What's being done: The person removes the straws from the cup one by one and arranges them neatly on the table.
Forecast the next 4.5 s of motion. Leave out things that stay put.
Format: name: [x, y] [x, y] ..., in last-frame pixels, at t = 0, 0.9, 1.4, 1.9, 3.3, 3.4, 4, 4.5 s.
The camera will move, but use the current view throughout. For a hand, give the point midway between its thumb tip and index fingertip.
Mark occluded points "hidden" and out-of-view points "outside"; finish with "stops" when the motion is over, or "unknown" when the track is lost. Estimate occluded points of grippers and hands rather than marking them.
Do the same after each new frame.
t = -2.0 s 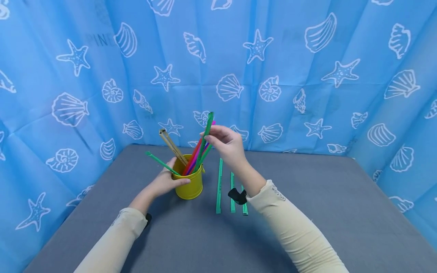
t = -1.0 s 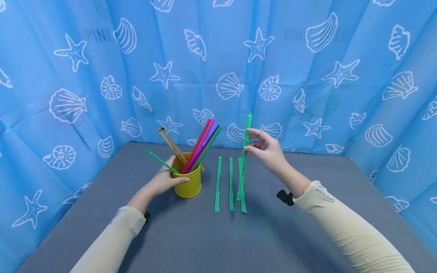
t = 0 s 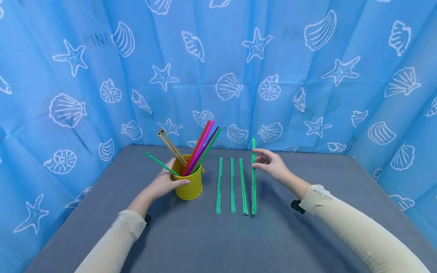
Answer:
green wrapped straw: [254, 176] [251, 185] stops
right hand: [257, 158] [253, 168] [252, 175] [253, 178] [255, 177] [255, 176] [249, 163] [220, 158]

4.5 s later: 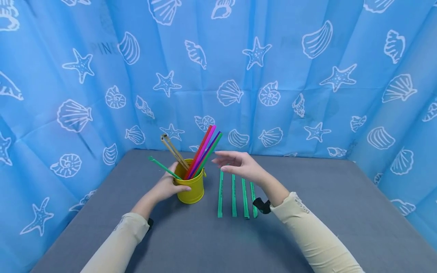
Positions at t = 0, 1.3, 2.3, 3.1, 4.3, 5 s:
green wrapped straw: [169, 171] [166, 171] [205, 150] [231, 160] [257, 165] [262, 180]
right hand: [222, 161] [165, 167] [209, 138] [237, 137] [260, 152] [263, 165]

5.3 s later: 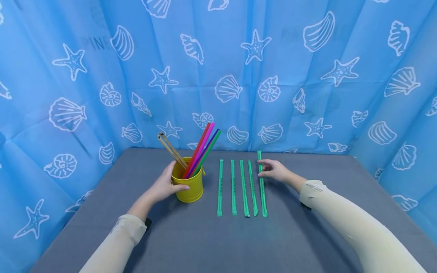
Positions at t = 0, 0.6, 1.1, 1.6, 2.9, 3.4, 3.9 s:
green wrapped straw: [262, 184] [260, 188] [261, 187] [261, 188] [260, 192] stops
right hand: [262, 168] [262, 176] [262, 179] [264, 176] [213, 148] [187, 143] [174, 145]

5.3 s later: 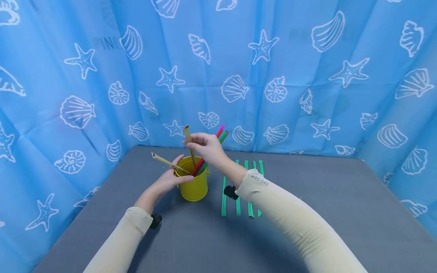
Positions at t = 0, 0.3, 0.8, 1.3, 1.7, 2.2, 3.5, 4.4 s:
tan paper-wrapped straw: [191, 148] [201, 136] [226, 131] [253, 149] [261, 160] [270, 162] [274, 181] [273, 189]
right hand: [190, 142] [203, 126] [229, 123] [246, 137] [259, 143] [268, 149] [275, 168] [272, 177]

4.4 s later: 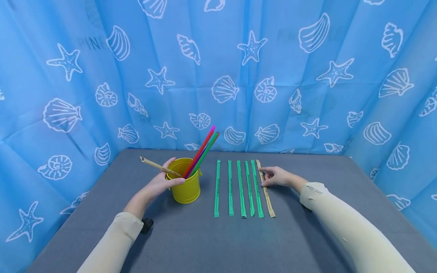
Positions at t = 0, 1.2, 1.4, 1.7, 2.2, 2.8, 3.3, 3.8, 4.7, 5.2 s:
tan paper-wrapped straw: [163, 168] [163, 168] [163, 168] [163, 168] [163, 168] [163, 168] [163, 168] [163, 175] [180, 164] [202, 146]
right hand: [264, 177] [269, 169] [268, 163] [262, 155] [235, 152] [184, 158] [156, 165] [159, 175] [182, 159] [208, 135]

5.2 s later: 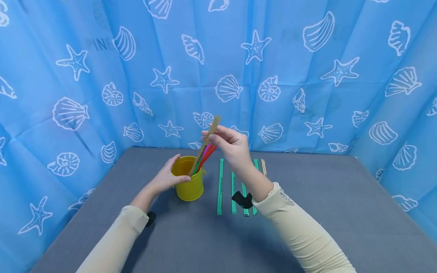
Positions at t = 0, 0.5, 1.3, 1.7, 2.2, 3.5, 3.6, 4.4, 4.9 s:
tan paper-wrapped straw: [206, 144] [225, 152] [247, 160] [256, 165] [271, 169] [278, 187] stops
right hand: [211, 133] [232, 123] [249, 139] [259, 147] [272, 151] [277, 171] [276, 172] [280, 181] [278, 181]

